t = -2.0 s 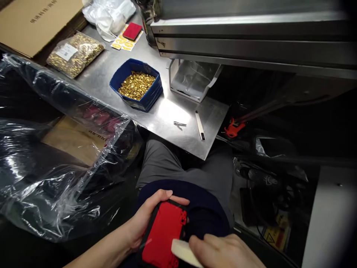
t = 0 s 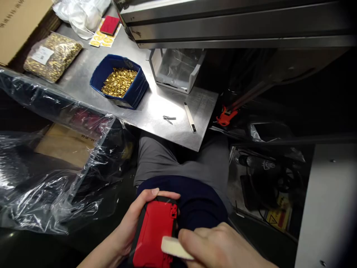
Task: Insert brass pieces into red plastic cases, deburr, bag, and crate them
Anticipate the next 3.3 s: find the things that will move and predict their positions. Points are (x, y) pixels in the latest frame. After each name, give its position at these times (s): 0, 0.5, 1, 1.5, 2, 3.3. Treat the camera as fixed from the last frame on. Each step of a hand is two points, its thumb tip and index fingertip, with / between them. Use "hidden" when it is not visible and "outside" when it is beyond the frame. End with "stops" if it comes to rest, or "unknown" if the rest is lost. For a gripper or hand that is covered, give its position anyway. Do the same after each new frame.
red and black plastic case: (155, 233) (154, 228) (152, 225) (155, 227) (150, 220) (145, 180)
beige half-round scraper: (176, 248) (180, 226) (175, 223) (181, 228) (161, 200) (159, 102)
left hand: (159, 187)/(178, 195) (158, 184)/(175, 194) (156, 182)/(174, 192) (160, 182)/(179, 194) (156, 177)/(174, 187) (135, 158)/(145, 152)
right hand: (177, 260)/(178, 246) (180, 235)/(178, 229) (176, 232)/(175, 228) (184, 232)/(181, 235) (167, 213)/(164, 209) (229, 122)/(221, 120)

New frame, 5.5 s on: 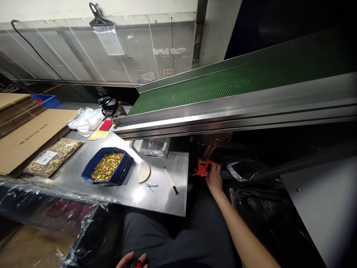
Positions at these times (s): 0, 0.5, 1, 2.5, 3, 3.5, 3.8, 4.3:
red and black plastic case: hidden hidden hidden (160, 195) (158, 195) (163, 194) (162, 193) (149, 245)
small clear plastic bag: hidden hidden (141, 149) (176, 192) (154, 237) (145, 241) (140, 243) (145, 238)
right hand: (207, 171)/(209, 164) (147, 162)/(148, 163) (143, 150)/(147, 148) (182, 186)/(187, 192) (159, 223)/(160, 222) (168, 203)/(172, 206) (164, 198)/(172, 196) (164, 255)/(157, 234)

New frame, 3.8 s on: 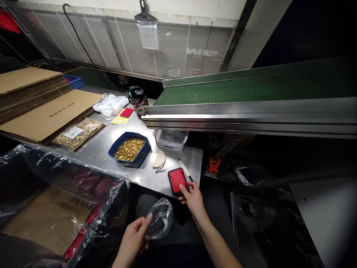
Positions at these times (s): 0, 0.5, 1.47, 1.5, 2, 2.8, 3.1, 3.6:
red and black plastic case: (178, 181) (174, 218) (183, 219) (183, 221) (177, 232) (167, 250) (175, 246) outside
small clear plastic bag: (159, 219) (164, 215) (179, 212) (178, 213) (160, 239) (168, 246) (176, 244) outside
left hand: (154, 214)/(146, 233) (155, 208)/(154, 228) (182, 234)/(186, 229) (183, 235)/(187, 232) (193, 248)/(194, 258) (163, 241)/(166, 224) (168, 228)/(178, 226) unknown
right hand: (181, 184)/(186, 185) (187, 228)/(181, 210) (186, 231)/(188, 225) (187, 233)/(187, 226) (189, 251)/(174, 218) (187, 246)/(181, 238) outside (182, 248)/(176, 254)

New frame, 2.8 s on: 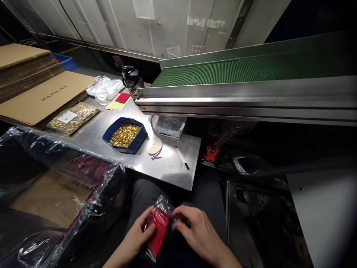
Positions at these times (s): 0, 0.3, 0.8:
red and black plastic case: (158, 229) (164, 226) (180, 265)
small clear plastic bag: (159, 226) (165, 224) (182, 265)
left hand: (154, 221)/(159, 207) (159, 210)/(170, 209) unknown
right hand: (177, 226)/(171, 219) (167, 249)/(167, 255) (170, 228)/(164, 233)

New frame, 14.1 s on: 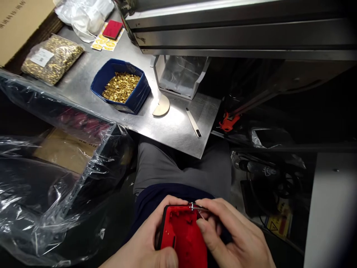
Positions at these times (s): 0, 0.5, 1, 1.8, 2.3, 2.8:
metal nail clipper: (199, 208) (180, 216) (181, 217) (206, 202) (190, 216) (174, 229)
red and black plastic case: (183, 238) (179, 239) (176, 240) (183, 232) (176, 223) (177, 224)
right hand: (202, 225)/(197, 211) (196, 226)/(184, 216) (194, 224)/(185, 210) (208, 216)/(203, 204) unknown

